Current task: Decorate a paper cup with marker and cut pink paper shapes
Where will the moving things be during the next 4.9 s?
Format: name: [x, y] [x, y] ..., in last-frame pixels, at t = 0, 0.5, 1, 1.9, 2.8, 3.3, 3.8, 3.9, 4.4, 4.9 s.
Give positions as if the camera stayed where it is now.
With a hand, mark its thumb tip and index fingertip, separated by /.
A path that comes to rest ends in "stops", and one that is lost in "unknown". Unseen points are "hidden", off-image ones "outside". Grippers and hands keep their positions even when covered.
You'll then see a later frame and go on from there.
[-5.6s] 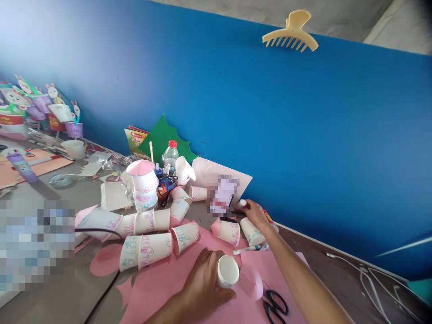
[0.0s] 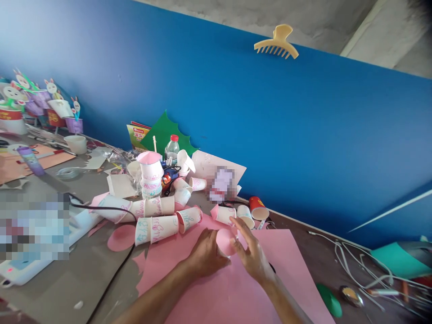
white paper cup with pink and teal print: hidden [223, 248] [223, 246] hidden [219, 194] [205, 190] [204, 186] [200, 183] [210, 193] [255, 252]
small pink paper circle: [225, 240] [224, 238] [222, 237] hidden [216, 181] [204, 181] [204, 176] [200, 174] [211, 182] [250, 227]
right hand: [232, 236]/[231, 217] [223, 241]/[222, 226] [264, 243]/[260, 231] [251, 247]/[251, 236] [250, 248]/[250, 236] [247, 246]/[246, 238] [248, 246]/[246, 239] [247, 246]/[244, 239] [247, 247]/[246, 240] [273, 241]/[263, 225]

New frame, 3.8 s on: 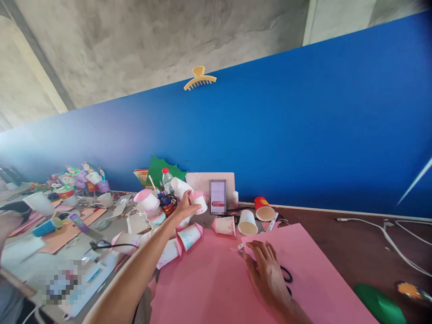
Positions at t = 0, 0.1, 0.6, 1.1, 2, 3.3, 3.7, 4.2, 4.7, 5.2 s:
white paper cup with pink and teal print: [200, 204] [195, 203] [201, 209] [238, 257] [241, 277] [242, 275] [238, 268] stops
small pink paper circle: [196, 195] [191, 195] [199, 199] [231, 233] [242, 253] [241, 250] [237, 246] stops
left hand: [200, 206]/[192, 191] [196, 205]/[189, 190] [202, 213]/[195, 192] [235, 260]/[238, 231] [240, 273]/[250, 257] [236, 271]/[243, 247] [232, 262]/[244, 248] [233, 260]/[247, 261] stops
right hand: [247, 254]/[244, 246] [246, 254]/[244, 247] [246, 255]/[245, 247] [262, 242]/[254, 228] [250, 261]/[235, 247] [262, 251]/[246, 232] [261, 250]/[241, 236] [263, 246]/[240, 238] stops

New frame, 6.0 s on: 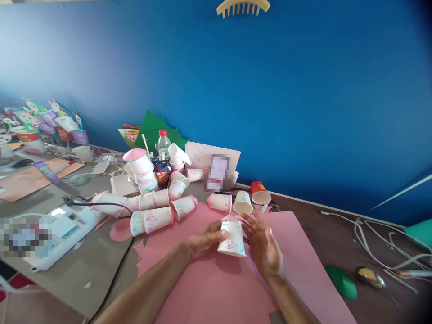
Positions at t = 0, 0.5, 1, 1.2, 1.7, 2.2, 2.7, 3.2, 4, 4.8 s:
white paper cup with pink and teal print: [232, 238] [232, 230] [240, 251] [245, 269] [240, 256] [236, 252] [235, 252] [235, 252] [240, 254] [208, 176]
small pink paper circle: [231, 218] [225, 203] [241, 218] [253, 234] [245, 233] [241, 231] [241, 231] [240, 231] [239, 232] [202, 165]
left hand: [229, 234]/[240, 229] [229, 232]/[232, 216] [234, 252]/[241, 236] [238, 263]/[251, 253] [237, 250]/[247, 243] [235, 245]/[243, 241] [236, 242]/[244, 240] [235, 242]/[243, 242] [238, 252]/[245, 236] [211, 174]/[207, 167]
right hand: [271, 225]/[255, 209] [259, 231]/[255, 212] [276, 221]/[254, 212] [278, 219]/[249, 212] [272, 229]/[239, 221] [263, 232]/[237, 225] [262, 231]/[235, 225] [260, 232]/[233, 225] [270, 229]/[255, 209] [260, 232]/[244, 218]

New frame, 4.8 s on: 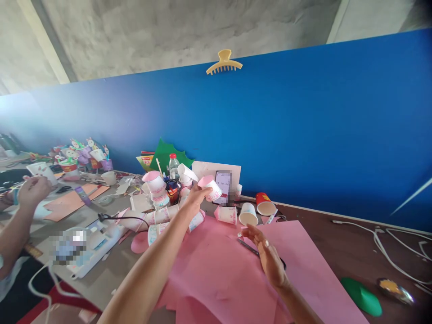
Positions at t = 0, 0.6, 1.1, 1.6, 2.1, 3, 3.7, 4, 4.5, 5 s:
white paper cup with pink and teal print: [211, 189] [208, 197] [206, 201] stops
small pink paper circle: [206, 181] [206, 190] [207, 195] [206, 195] stops
white paper cup with faint print: [248, 214] [248, 214] [248, 214] [248, 214] [248, 214] [254, 203] [246, 235] [239, 240] [236, 242] [231, 238]
left hand: [214, 188]/[211, 183] [209, 199]/[202, 184] [204, 205]/[203, 188] [200, 206]/[202, 189] [223, 210]/[224, 197] [241, 205]/[250, 193] [241, 251]/[239, 222] [248, 256]/[243, 224] [243, 254]/[238, 232] [236, 248]/[230, 221]
right hand: [263, 239]/[248, 227] [229, 275]/[224, 272] [228, 275]/[223, 270] [229, 278]/[222, 270] [227, 279]/[224, 272] unknown

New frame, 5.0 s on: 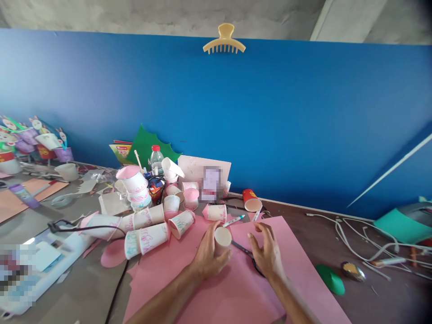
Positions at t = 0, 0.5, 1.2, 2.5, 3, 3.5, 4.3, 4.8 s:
white paper cup with faint print: [222, 239] [222, 239] [223, 240] [210, 238] stops
black-handled scissors: [250, 255] [253, 258] [259, 257] [252, 259] [247, 271] stops
pink paper sheet with cut-out edge: [292, 262] [292, 262] [292, 262] [292, 262] [292, 262] [292, 268] [320, 242] [290, 286]
left hand: [227, 250]/[221, 221] [229, 250]/[222, 222] [225, 248]/[222, 222] [239, 279]/[246, 279] [236, 275]/[247, 274] [241, 274]/[245, 276] [230, 256]/[245, 248] unknown
right hand: [251, 234]/[250, 226] [261, 250]/[252, 245] [271, 265]/[257, 251] [261, 267]/[251, 255] [267, 249]/[265, 240] [286, 234]/[300, 226] [343, 209]/[340, 211] [272, 229]/[269, 236]

